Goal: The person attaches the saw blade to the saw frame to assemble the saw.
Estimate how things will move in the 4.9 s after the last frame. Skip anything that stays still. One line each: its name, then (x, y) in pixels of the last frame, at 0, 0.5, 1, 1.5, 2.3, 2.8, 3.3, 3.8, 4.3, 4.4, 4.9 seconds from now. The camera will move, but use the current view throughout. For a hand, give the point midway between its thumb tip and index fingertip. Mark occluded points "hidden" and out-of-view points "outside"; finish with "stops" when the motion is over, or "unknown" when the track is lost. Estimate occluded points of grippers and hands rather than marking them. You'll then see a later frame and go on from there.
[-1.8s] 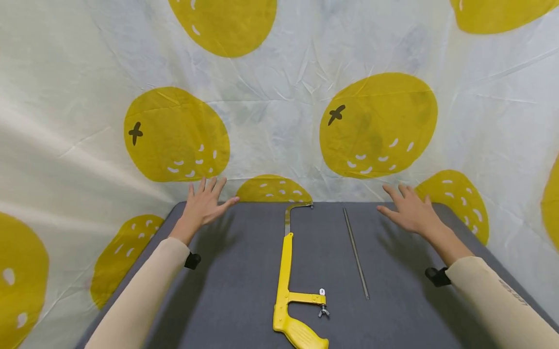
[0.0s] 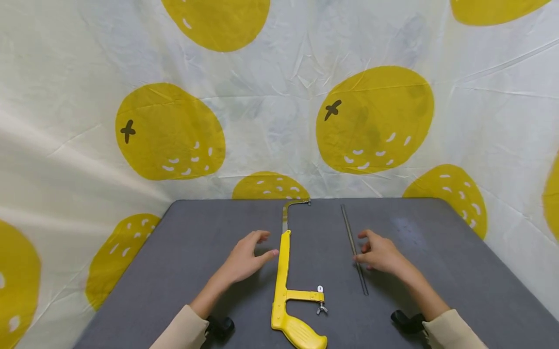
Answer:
thin metal saw blade: (354, 248) (354, 248) (354, 248) (353, 250) (355, 249) (355, 249) (355, 245) (347, 242) (337, 240) (335, 241) (327, 241)
left hand: (279, 244) (303, 266) (310, 296) (308, 304) stops
right hand: (362, 248) (360, 251) (361, 255) (363, 254) (362, 253) (365, 254) (362, 248) (354, 246) (346, 248) (344, 248) (336, 248)

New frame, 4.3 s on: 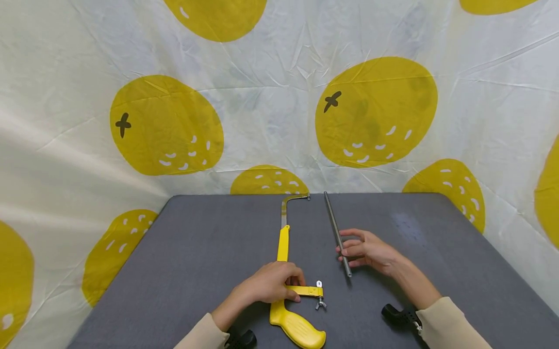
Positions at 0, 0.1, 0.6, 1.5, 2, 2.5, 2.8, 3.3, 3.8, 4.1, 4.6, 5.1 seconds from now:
thin metal saw blade: (337, 236) (335, 237) (328, 236) (323, 237) (323, 237) (321, 238) (319, 238) (315, 237) stops
right hand: (346, 243) (344, 243) (337, 243) (333, 244) (332, 246) (330, 247) (329, 249) (325, 254) (323, 255) (323, 255) (325, 257) (325, 261)

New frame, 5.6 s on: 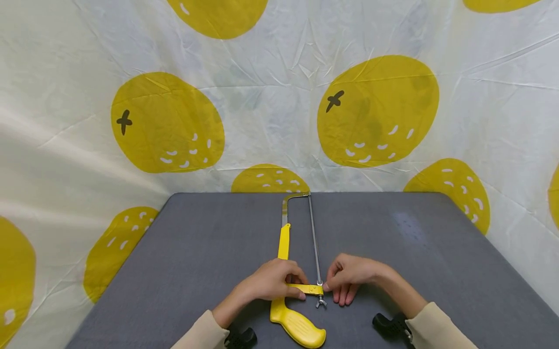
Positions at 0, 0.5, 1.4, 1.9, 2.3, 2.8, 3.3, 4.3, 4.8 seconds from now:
right hand: (333, 294) (332, 306) (332, 310) stops

